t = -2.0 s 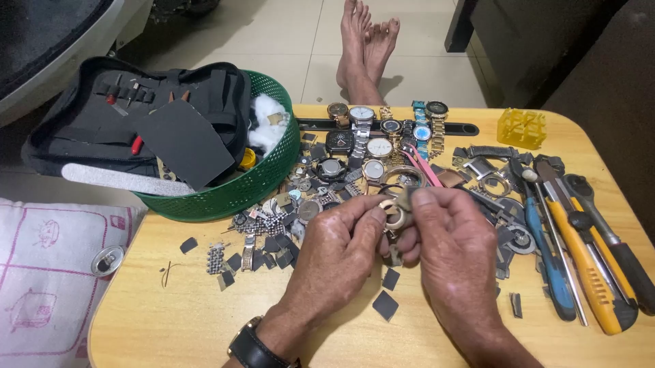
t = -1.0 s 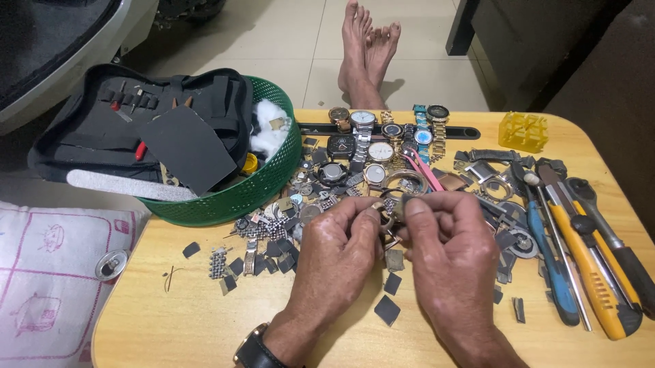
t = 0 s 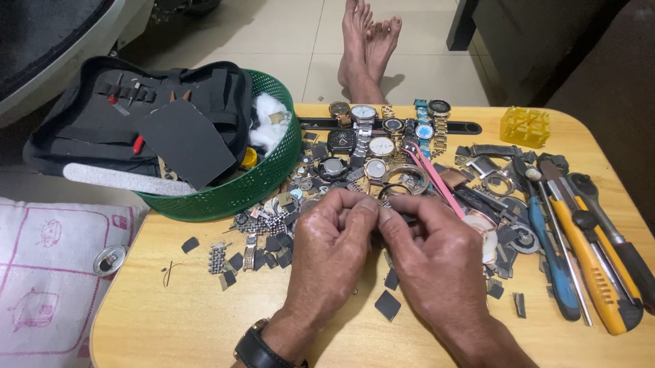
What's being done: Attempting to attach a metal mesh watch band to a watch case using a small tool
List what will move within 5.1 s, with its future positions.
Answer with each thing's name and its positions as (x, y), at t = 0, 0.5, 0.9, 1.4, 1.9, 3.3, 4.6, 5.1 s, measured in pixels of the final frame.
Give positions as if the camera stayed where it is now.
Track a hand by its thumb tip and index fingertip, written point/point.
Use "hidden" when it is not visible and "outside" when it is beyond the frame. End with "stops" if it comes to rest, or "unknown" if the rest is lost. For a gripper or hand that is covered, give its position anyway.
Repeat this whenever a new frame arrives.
gold watch case with metal band: (382, 209) (382, 210) (383, 215) (380, 211) (392, 214) (402, 219) (394, 212) (386, 199)
small piece of dark sandpaper: (404, 208) (400, 205) (396, 202) (403, 203) (413, 197) hidden hidden (421, 194)
left hand: (374, 212)/(379, 213) (378, 214)/(381, 219) (373, 211)/(379, 215) (368, 207)/(376, 213) (381, 216)/(393, 218) (408, 241)/(409, 221) (384, 223)/(391, 202) (376, 216)/(376, 186)
right hand: (385, 223)/(388, 205) (386, 224)/(387, 215) (406, 205)/(399, 196) (411, 210)/(419, 186) (402, 212)/(412, 185) (405, 213)/(419, 182) (401, 216)/(401, 201) (433, 196)/(435, 183)

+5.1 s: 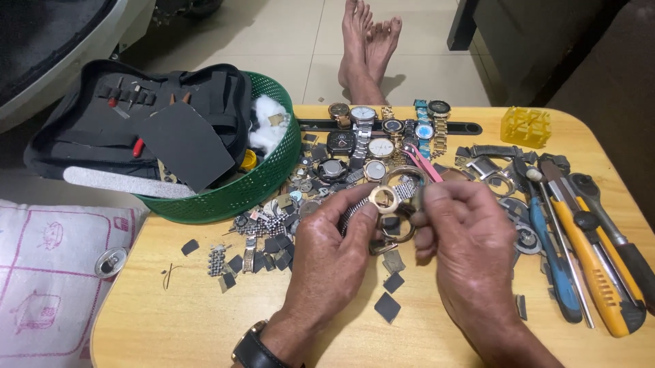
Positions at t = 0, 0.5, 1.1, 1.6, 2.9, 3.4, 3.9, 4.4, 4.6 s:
gold watch case with metal band: (384, 199) (389, 205) (388, 205) (391, 207) (389, 212) (387, 221) (386, 222) (387, 223) (392, 227)
small piece of dark sandpaper: (419, 194) (394, 202) (390, 204) (396, 203) (404, 196) (393, 210) (390, 220) (391, 219) (393, 209)
left hand: (373, 217)/(374, 187) (379, 222)/(382, 192) (378, 220)/(381, 191) (380, 225)/(383, 195) (377, 221)/(386, 200) (378, 224)/(384, 196) (371, 222)/(374, 195) (369, 222)/(372, 193) (376, 225)/(379, 195)
right hand: (431, 197)/(432, 184) (403, 213)/(412, 190) (397, 218)/(411, 186) (405, 215)/(419, 183) (412, 214)/(413, 189) (404, 213)/(397, 207) (400, 221)/(392, 205) (400, 220)/(391, 198) (403, 212)/(395, 206)

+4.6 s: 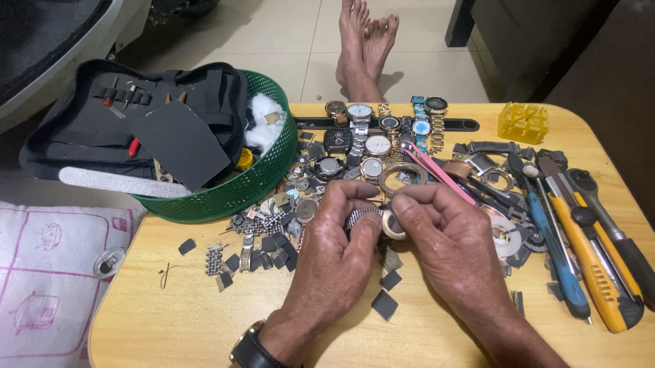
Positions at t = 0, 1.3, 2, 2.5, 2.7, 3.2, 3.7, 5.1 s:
gold watch case with metal band: (390, 223) (386, 224) (385, 221) (386, 215) (398, 218) (391, 218) (380, 206) (390, 206)
small piece of dark sandpaper: (391, 205) hidden (389, 219) (393, 208) (405, 197) (403, 198) hidden (395, 201)
left hand: (373, 221)/(376, 191) (381, 223)/(388, 198) (370, 218)/(366, 186) (370, 215)/(375, 190) (380, 224)/(397, 208) (385, 222)/(388, 216) (369, 214)/(374, 185) (377, 224)/(379, 191)
right hand: (401, 208)/(393, 202) (392, 209)/(390, 212) (394, 210)/(394, 206) (401, 212)/(398, 202) (413, 200)/(409, 194) (409, 203)/(409, 194) (393, 213)/(392, 206) (403, 209)/(410, 193)

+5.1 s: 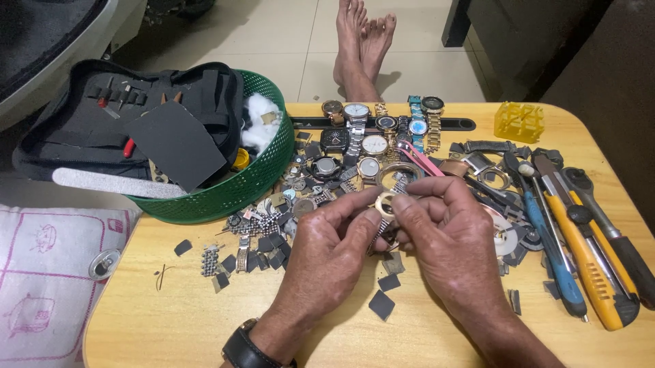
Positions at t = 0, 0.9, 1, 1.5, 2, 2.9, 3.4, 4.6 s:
gold watch case with metal band: (387, 205) (393, 210) (397, 212) (398, 214) (395, 219) (395, 222) (385, 197) (395, 209)
small piece of dark sandpaper: (392, 200) (402, 193) (408, 189) (410, 187) (403, 194) (411, 192) (397, 194) hidden
left hand: (374, 223)/(377, 191) (378, 226)/(385, 197) (381, 228)/(387, 198) (380, 228)/(390, 202) (381, 230)/(391, 206) (379, 231)/(392, 209) (375, 214)/(374, 185) (387, 234)/(395, 195)
right hand: (400, 208)/(407, 193) (411, 200)/(419, 185) (414, 196)/(425, 183) (415, 193)/(424, 182) (410, 202)/(424, 180) (415, 200)/(423, 183) (403, 203)/(409, 190) (394, 207)/(414, 179)

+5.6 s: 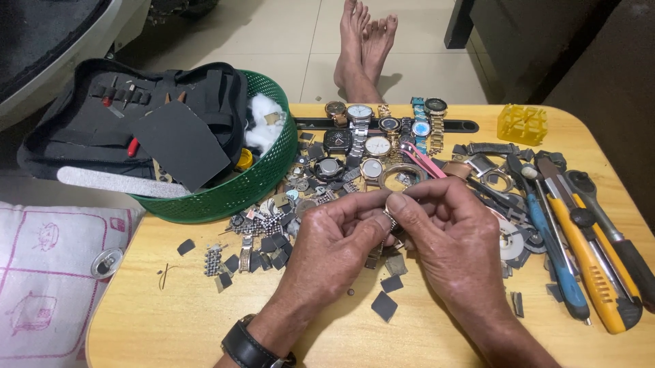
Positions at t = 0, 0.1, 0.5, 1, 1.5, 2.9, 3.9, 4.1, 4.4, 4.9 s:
gold watch case with metal band: (391, 213) (391, 213) (387, 208) (400, 207) (399, 211) (388, 195) (392, 197) stops
small piece of dark sandpaper: hidden hidden hidden hidden hidden (418, 193) (398, 198) (397, 199) (401, 199) (395, 198)
left hand: (385, 227)/(389, 199) (386, 226)/(391, 198) (381, 224)/(384, 195) (387, 233)/(391, 202) (387, 236)/(392, 207) (377, 218)/(377, 187) (383, 226)/(381, 183) (386, 228)/(382, 182) (383, 227)/(377, 182) (387, 228)/(378, 186)
right hand: (398, 207)/(405, 198) (398, 206)/(403, 199) (397, 212)/(391, 197) (398, 217)/(404, 185) (403, 207)/(408, 187) (428, 195)/(422, 185) (401, 211)/(414, 181) (401, 209)/(411, 184) (399, 215)/(416, 178) (403, 208)/(411, 184)

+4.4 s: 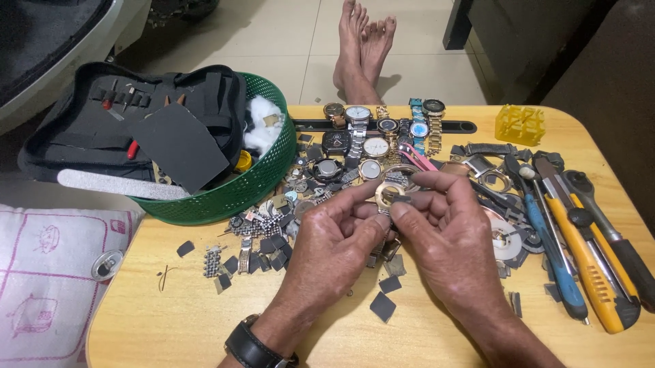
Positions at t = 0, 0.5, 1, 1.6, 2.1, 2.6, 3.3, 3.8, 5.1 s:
gold watch case with metal band: (390, 196) (388, 201) (388, 206) (396, 220) (395, 218) (390, 215) (376, 214) stops
small piece of dark sandpaper: (399, 199) (393, 198) (398, 202) (406, 192) (411, 191) (402, 201) (389, 210) (390, 212) (399, 208)
left hand: (381, 227)/(375, 182) (385, 228)/(376, 186) (385, 224)/(379, 189) (384, 229)/(397, 205) (383, 225)/(398, 204) (390, 223)/(387, 203) (370, 213)/(375, 195) (373, 215)/(375, 191) (368, 209)/(370, 189)
right hand: (397, 216)/(413, 178) (401, 208)/(409, 184) (404, 212)/(409, 186) (415, 198)/(419, 185) (417, 201)/(422, 176) (410, 206)/(408, 184) (392, 222)/(382, 206) (394, 225)/(387, 203) (408, 210)/(403, 201)

